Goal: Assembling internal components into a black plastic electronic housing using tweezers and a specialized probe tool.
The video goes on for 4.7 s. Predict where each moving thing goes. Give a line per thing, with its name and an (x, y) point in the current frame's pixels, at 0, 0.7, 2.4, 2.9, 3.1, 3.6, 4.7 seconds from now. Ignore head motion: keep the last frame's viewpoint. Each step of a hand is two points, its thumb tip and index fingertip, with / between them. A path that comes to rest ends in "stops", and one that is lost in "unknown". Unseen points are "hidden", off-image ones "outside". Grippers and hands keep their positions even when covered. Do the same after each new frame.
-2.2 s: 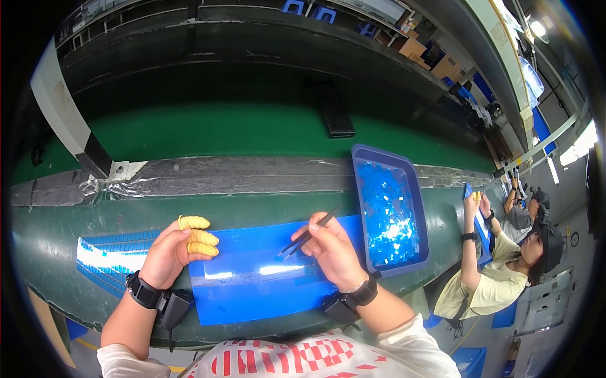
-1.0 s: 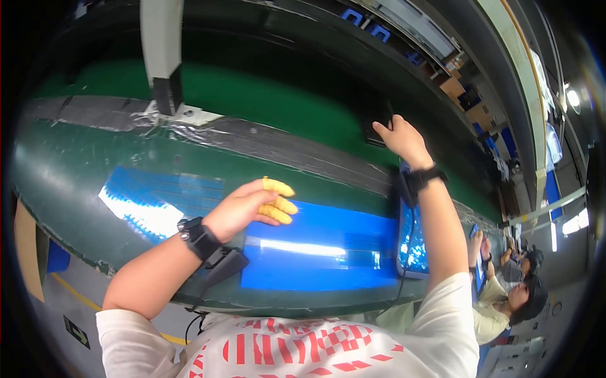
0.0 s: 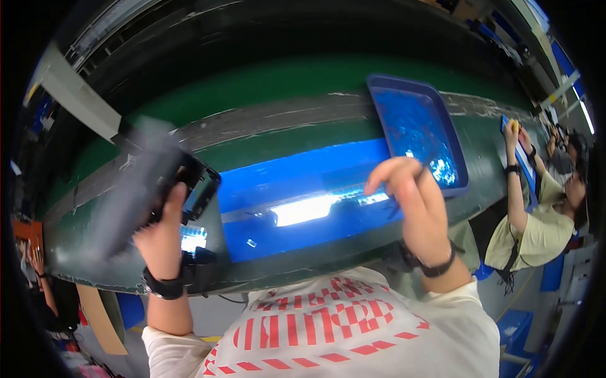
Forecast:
black plastic housing: (166, 194) (262, 182) (256, 183) (258, 183) (257, 184) (252, 184) (253, 217)
black tweezers: (417, 174) (401, 200) (300, 168) (297, 171) (296, 171) (296, 167) (293, 175)
small blue adhesive film piece: hidden hidden (264, 203) (260, 204) (259, 204) (256, 202) (258, 221)
left hand: (184, 190)/(180, 173) (241, 185)/(250, 174) (276, 235)/(264, 172) (277, 240)/(264, 174) (276, 240)/(265, 173) (256, 203)/(264, 175) (235, 188)/(279, 197)
right hand: (387, 187)/(392, 200) (389, 204)/(394, 195) (294, 163)/(311, 144) (291, 159)/(306, 148) (291, 160)/(305, 149) (293, 162)/(305, 149) (281, 184)/(294, 161)

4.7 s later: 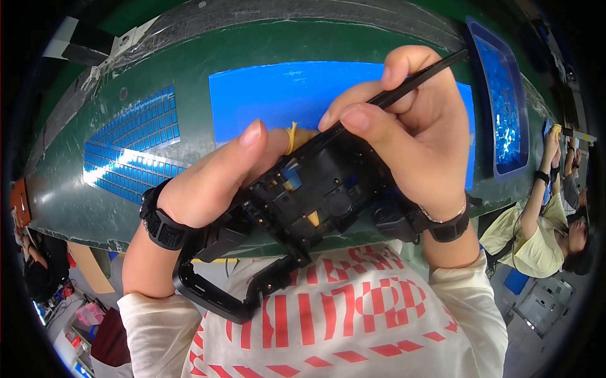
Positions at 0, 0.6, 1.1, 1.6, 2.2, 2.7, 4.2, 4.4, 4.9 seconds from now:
black plastic housing: (308, 203) (308, 203) (300, 202) (298, 199) (307, 199) (298, 203) (298, 202) (300, 205) (308, 181)
black tweezers: (381, 102) (378, 103) (375, 110) (380, 108) (391, 110) (379, 103) (383, 115) (387, 114) (379, 107)
small blue adhesive film piece: (292, 179) (292, 178) (293, 180) (293, 177) (296, 167) (291, 171) (298, 193) (296, 197) (302, 170)
left hand: (257, 112)/(320, 125) (255, 112)/(317, 132) (265, 112)/(310, 135) (284, 130)/(323, 147) (294, 179)/(318, 156) (287, 187)/(325, 159) (274, 209)/(326, 172) (276, 207)/(327, 171) (287, 173)/(327, 141)
right hand: (352, 112)/(388, 76) (353, 112)/(385, 79) (360, 111)/(385, 76) (371, 99)/(396, 72) (403, 86)/(416, 65) (376, 91)/(396, 68) (371, 112)/(395, 84) (380, 106)/(404, 81) (369, 104)/(389, 78)

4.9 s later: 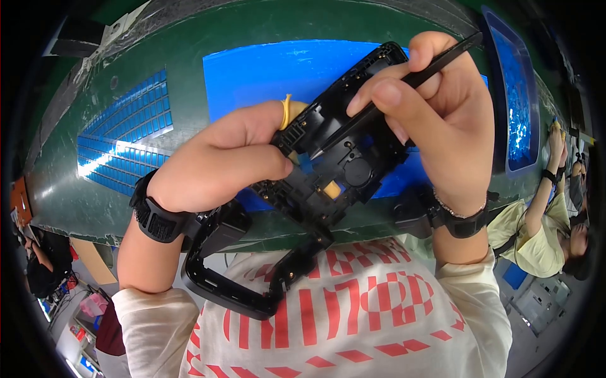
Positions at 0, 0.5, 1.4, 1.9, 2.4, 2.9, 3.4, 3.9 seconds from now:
black plastic housing: (312, 178) (310, 177) (368, 175) (281, 31) outside hidden hidden hidden
black tweezers: (396, 93) (392, 91) (549, 157) (538, 173) (537, 201) (567, 154) (404, 17) hidden
left hand: (288, 165)/(333, 128) (288, 164)/(334, 127) (292, 197)/(339, 120) (209, 89)/outside unknown
right hand: (385, 88)/(408, 60) (380, 82)/(403, 55) (544, 146)/(550, 152) (531, 164)/(537, 166) (533, 197)/(536, 194) (579, 159)/(572, 135) (453, 29)/(429, 17) unknown

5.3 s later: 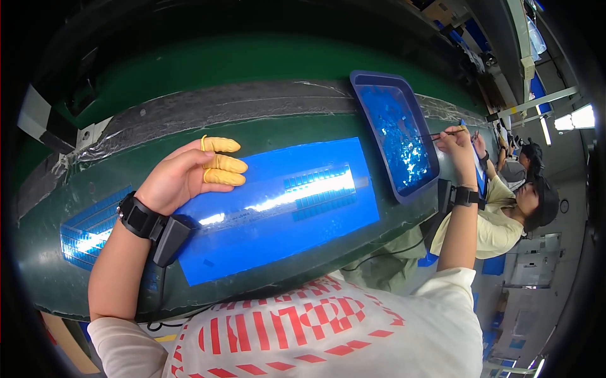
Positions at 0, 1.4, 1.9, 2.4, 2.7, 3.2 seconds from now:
black tweezers: (447, 134) (218, 178) (223, 195) (219, 206) (221, 205) (226, 201)
left hand: (212, 150)/(237, 148) (202, 179)/(212, 163) (203, 178)/(209, 170) (203, 183)/(209, 184) (209, 178)/(214, 178) (212, 175)/(220, 174)
right hand: (443, 134)/(445, 132) (236, 203)/(227, 197) (235, 215)/(232, 213) (236, 218)/(238, 233) (237, 224)/(241, 228) (237, 229)/(243, 231)

